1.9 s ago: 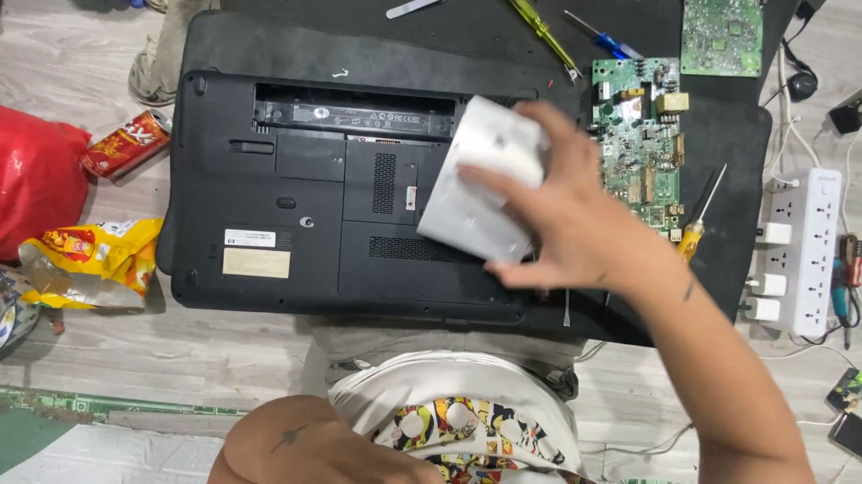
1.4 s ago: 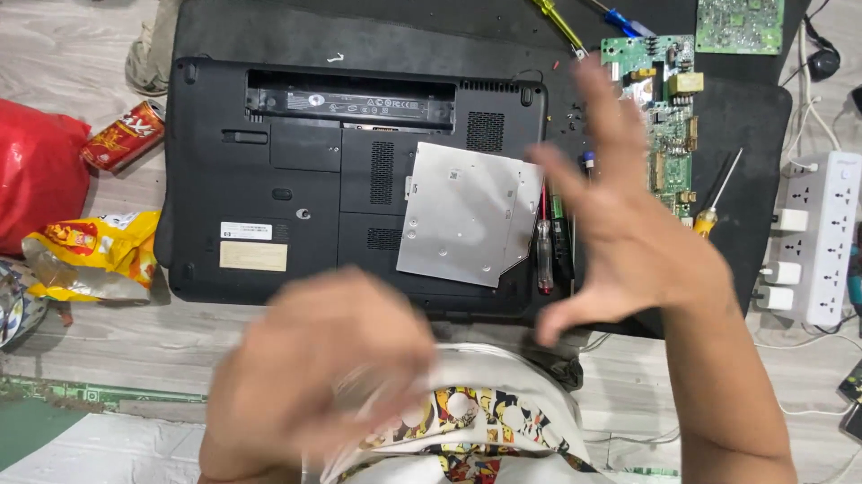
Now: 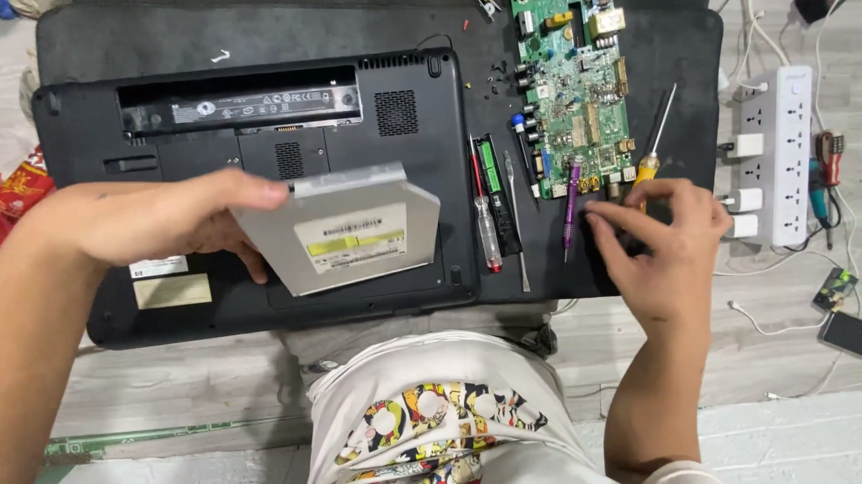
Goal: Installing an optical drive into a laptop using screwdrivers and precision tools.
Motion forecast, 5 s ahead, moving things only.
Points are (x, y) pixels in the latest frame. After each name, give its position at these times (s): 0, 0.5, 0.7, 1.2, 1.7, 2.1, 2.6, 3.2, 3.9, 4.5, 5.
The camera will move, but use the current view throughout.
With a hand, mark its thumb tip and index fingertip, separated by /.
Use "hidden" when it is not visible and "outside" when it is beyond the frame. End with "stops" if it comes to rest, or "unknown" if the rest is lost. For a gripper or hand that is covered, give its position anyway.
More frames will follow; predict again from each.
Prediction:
silver optical drive: (343, 231) (357, 202) (350, 203) (345, 208) stops
black precision screwdriver with blue cap: (527, 159) (527, 159) (534, 160) (623, 119) (443, 80) (407, 97) (402, 97) (399, 96) (399, 96) (399, 98) (409, 104)
left hand: (259, 191)/(304, 235) (274, 111)/(300, 188) (271, 136)/(274, 179) (304, 130)/(300, 115) (418, 99)/(460, 34) (377, 109)/(431, 77) (378, 110)/(430, 79) (379, 113)/(426, 78) (381, 116)/(428, 75) (381, 118)/(428, 76) (397, 114)/(414, 85)
right hand: (589, 223)/(590, 205) (538, 205)/(548, 200) (560, 205)/(569, 202) (634, 189)/(646, 187) (431, 124)/(428, 102) (415, 128)/(423, 121) (411, 129)/(413, 116) (411, 128)/(412, 114) (411, 130)/(411, 111) (414, 130)/(416, 118) (406, 131)/(426, 118)

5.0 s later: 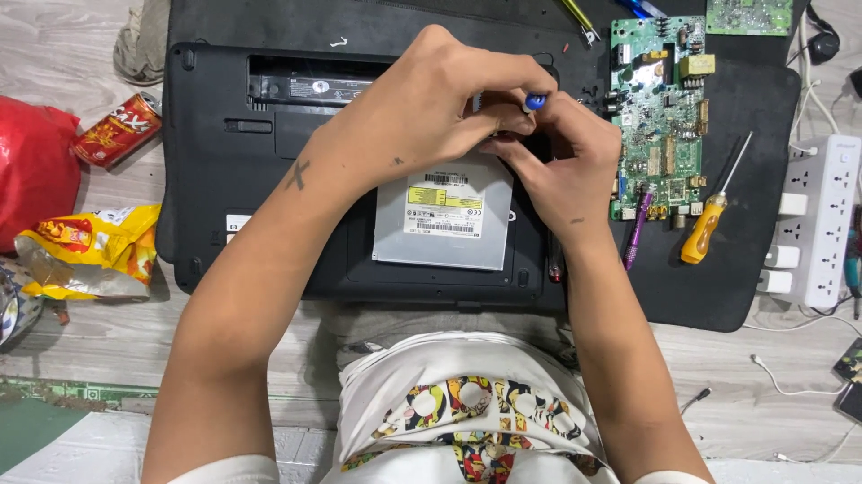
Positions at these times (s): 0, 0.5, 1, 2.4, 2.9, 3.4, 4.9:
black precision screwdriver with blue cap: (516, 118) (513, 115) (522, 134) (501, 101) (501, 103) (499, 104) (492, 110)
left hand: (511, 125)/(539, 102) (514, 123)/(559, 87) (515, 148)/(529, 91) (444, 277)/(456, 167) (440, 277)/(457, 167) (437, 280)/(459, 170) (487, 192)/(454, 129)
right hand: (494, 143)/(519, 134) (510, 136)/(508, 102) (498, 127)/(503, 103) (487, 114)/(490, 99) (482, 118)/(490, 107) (478, 120)/(487, 107) (461, 131)/(495, 107)

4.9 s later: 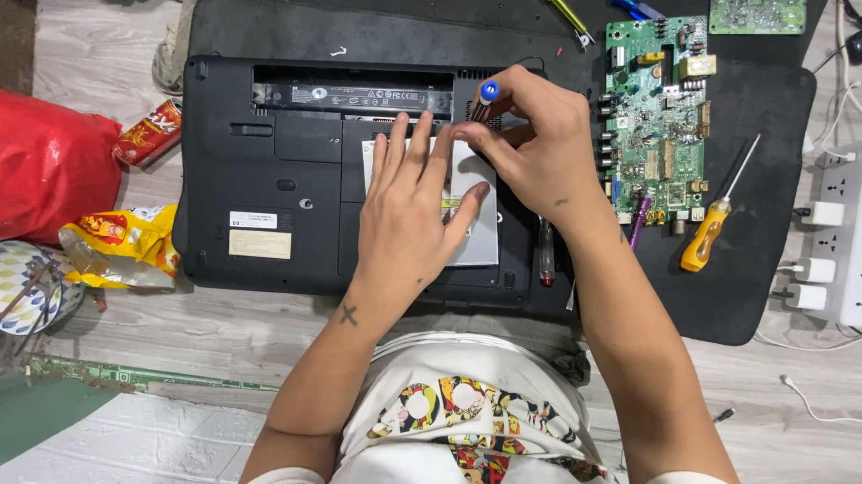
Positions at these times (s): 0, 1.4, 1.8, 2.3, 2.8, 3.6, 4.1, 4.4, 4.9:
black precision screwdriver with blue cap: (480, 109) (473, 119) (480, 118) (483, 112) (483, 119) (502, 121) (513, 121) (535, 103) (613, 68)
left hand: (481, 190)/(448, 129) (488, 190)/(449, 117) (479, 189)/(443, 114) (410, 171)/(401, 97) (458, 176)/(461, 131) (469, 154)/(463, 142) (480, 151)/(475, 136) (486, 146)/(484, 125) (493, 1)/(482, 1)
right hand: (451, 130)/(483, 106) (471, 133)/(461, 102) (456, 135)/(461, 86) (476, 131)/(469, 96) (486, 130)/(470, 95) (517, 126)/(499, 95) (488, 142)/(501, 98) (547, 106)/(544, 64) (644, 48)/outside

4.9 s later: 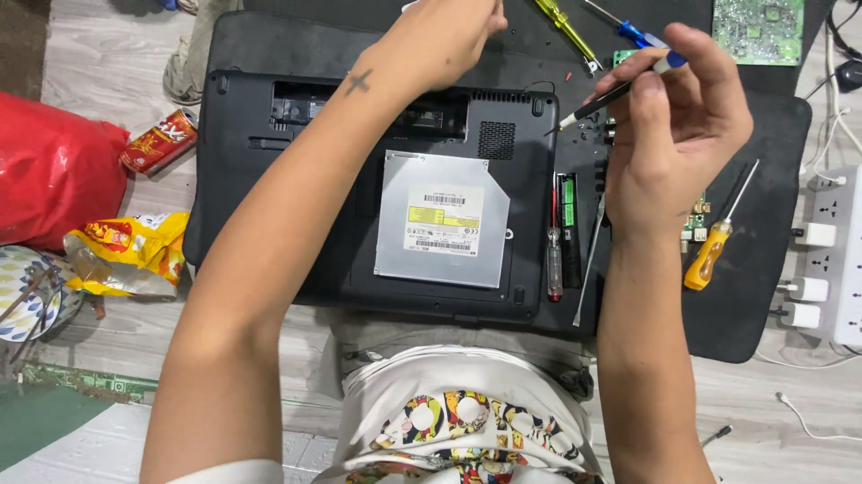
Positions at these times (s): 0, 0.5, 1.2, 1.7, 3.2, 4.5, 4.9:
black precision screwdriver with blue cap: (613, 94) (587, 96) (394, 128) (390, 125) (362, 138) (366, 132) (420, 90)
right hand: (642, 77)/(680, 29) (609, 74)/(651, 18) (404, 127)/(385, 95) (399, 118)/(381, 89) (345, 166)/(320, 128) (381, 138)/(339, 89) (423, 97)/(406, 55)

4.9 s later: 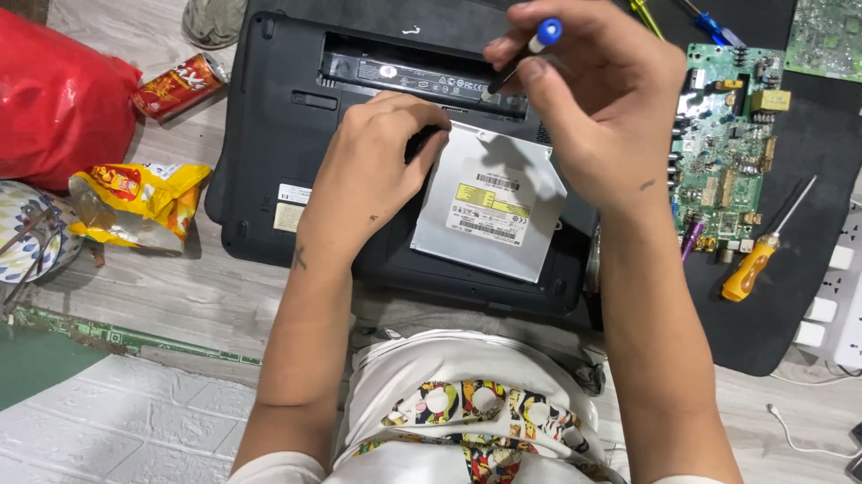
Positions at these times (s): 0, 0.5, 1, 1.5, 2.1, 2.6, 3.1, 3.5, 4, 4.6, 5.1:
silver optical drive: (488, 203) (488, 203) (488, 203) (488, 203) (498, 202) (531, 208) (546, 250) (542, 254) (504, 238) (505, 220) (547, 206)
black precision screwdriver with blue cap: (519, 62) (665, 87) (757, 175) (719, 217) (620, 243) (601, 244) hidden hidden hidden hidden (597, 196)
left hand: (440, 141)/(445, 125) (437, 125)/(444, 115) (546, 34)/(546, 23) (551, 39)/(556, 28) (472, 274)/(557, 148) (514, 294)/(577, 148) (502, 326)/(594, 201) (518, 368)/(594, 183) (506, 333)/(571, 152) (493, 297)/(563, 135) (517, 300)/(603, 117)
right hand: (517, 70)/(516, 20) (675, 94)/(706, 37) (787, 178)/(844, 135) (744, 206)/(779, 167) (596, 249)/(590, 199) (540, 296)/(601, 164) (508, 335)/(602, 174) (490, 320)/(578, 187) (466, 307)/(543, 164) (463, 285)/(539, 146) (531, 293)/(586, 115)

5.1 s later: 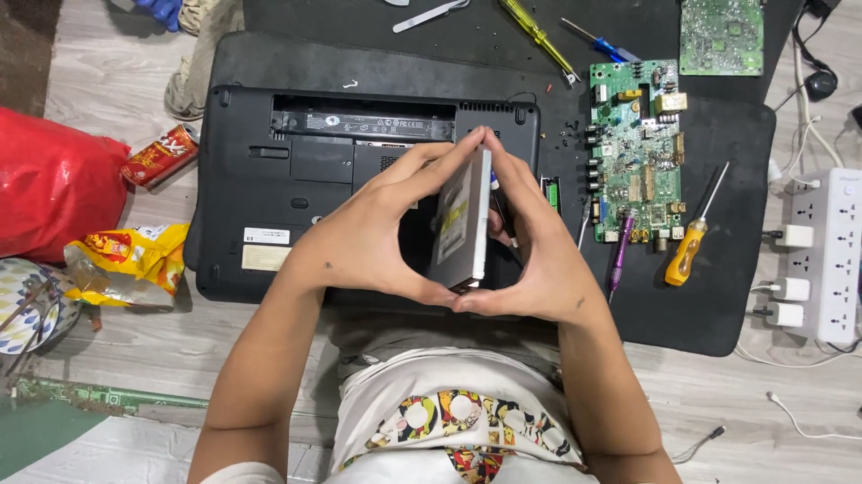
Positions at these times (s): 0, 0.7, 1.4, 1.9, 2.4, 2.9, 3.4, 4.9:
silver optical drive: (462, 219) (478, 226) (476, 222) (474, 232) (473, 239) (472, 239) (474, 236) (406, 196)
black precision screwdriver with blue cap: (500, 204) hidden hidden hidden hidden hidden hidden (636, 275)
left hand: (450, 307)/(482, 137) (462, 304)/(487, 145) (472, 290)/(499, 169) (473, 295)/(485, 253) (470, 301)/(518, 269) (469, 300)/(524, 265) (470, 298)/(529, 246) (470, 222)/(449, 124)
right hand: (457, 298)/(479, 137) (483, 307)/(484, 156) (476, 303)/(489, 154) (474, 307)/(482, 159) (472, 316)/(474, 166) (476, 308)/(462, 182) (480, 306)/(463, 183) (626, 269)/(624, 237)

